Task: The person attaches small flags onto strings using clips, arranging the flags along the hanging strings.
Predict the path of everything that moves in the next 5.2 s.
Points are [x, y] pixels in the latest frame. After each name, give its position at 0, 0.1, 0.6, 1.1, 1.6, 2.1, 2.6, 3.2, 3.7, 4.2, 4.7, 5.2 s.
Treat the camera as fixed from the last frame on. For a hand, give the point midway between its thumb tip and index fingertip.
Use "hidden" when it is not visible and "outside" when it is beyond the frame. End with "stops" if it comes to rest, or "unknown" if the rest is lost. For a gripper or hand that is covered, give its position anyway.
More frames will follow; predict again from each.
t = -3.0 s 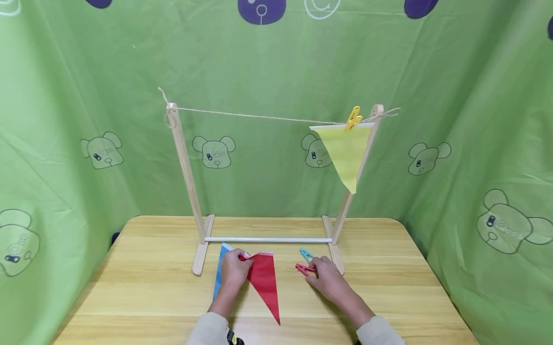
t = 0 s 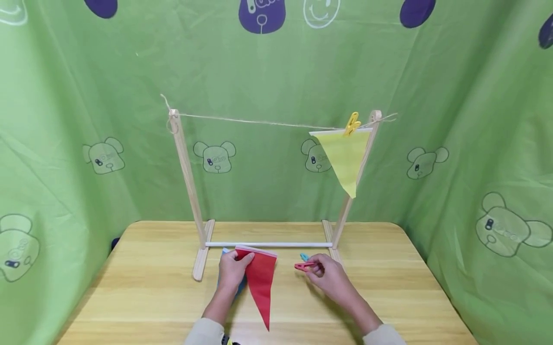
red triangular flag: [259, 277] [260, 276] [259, 273] [260, 267] [261, 260] [263, 253] [265, 247] [265, 240] [267, 233] [268, 227] [267, 222] [268, 218]
red clothespin: [305, 266] [305, 266] [308, 258] [307, 252] [307, 245] [306, 238] [307, 230] [308, 223] [310, 218] [313, 210] [312, 203] [313, 194]
left hand: [266, 254] [266, 253] [266, 249] [267, 244] [267, 239] [269, 233] [270, 228] [271, 222] [272, 215] [272, 209] [271, 204] [272, 200]
right hand: [321, 268] [321, 266] [322, 258] [322, 252] [322, 246] [322, 239] [323, 230] [325, 224] [328, 218] [330, 211] [330, 204] [330, 196]

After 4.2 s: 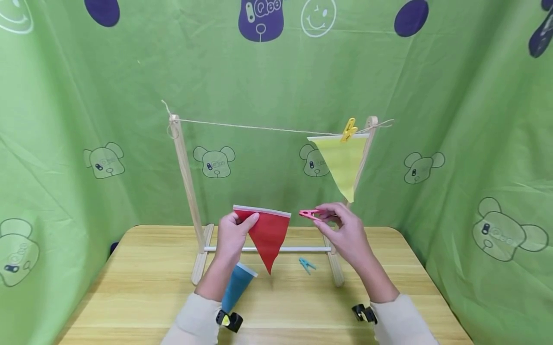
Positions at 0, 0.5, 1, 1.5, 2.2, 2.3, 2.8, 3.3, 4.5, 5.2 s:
red triangular flag: [266, 231] [266, 225] [267, 221] [268, 216] [270, 210] [270, 208] [273, 202] [276, 194] [283, 178] [282, 172]
red clothespin: [311, 214] [310, 207] [311, 198] [314, 187] [312, 166] [312, 162] [311, 147] [310, 138] [303, 127] [304, 124]
left hand: [271, 213] [270, 208] [270, 204] [271, 198] [274, 192] [274, 191] [278, 185] [279, 175] [285, 160] [283, 150]
right hand: [328, 215] [328, 208] [328, 200] [332, 187] [332, 167] [331, 163] [331, 147] [330, 138] [323, 125] [322, 122]

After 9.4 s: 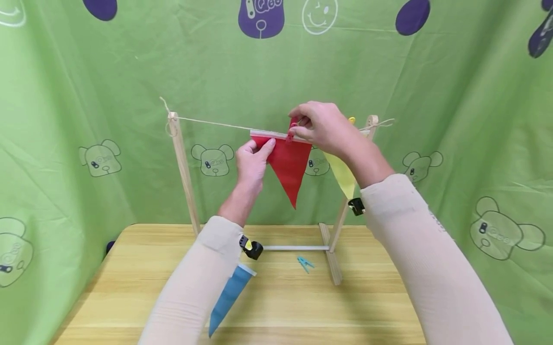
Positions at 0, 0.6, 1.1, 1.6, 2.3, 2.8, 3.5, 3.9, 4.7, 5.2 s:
left hand: [288, 140] [288, 142] [288, 143] [283, 144] [274, 156] [268, 168] [270, 196] [270, 209] [256, 228] [247, 246]
right hand: [304, 127] [305, 127] [306, 126] [306, 126] [319, 146] [332, 165] [331, 197] [327, 213] [325, 238] [320, 252]

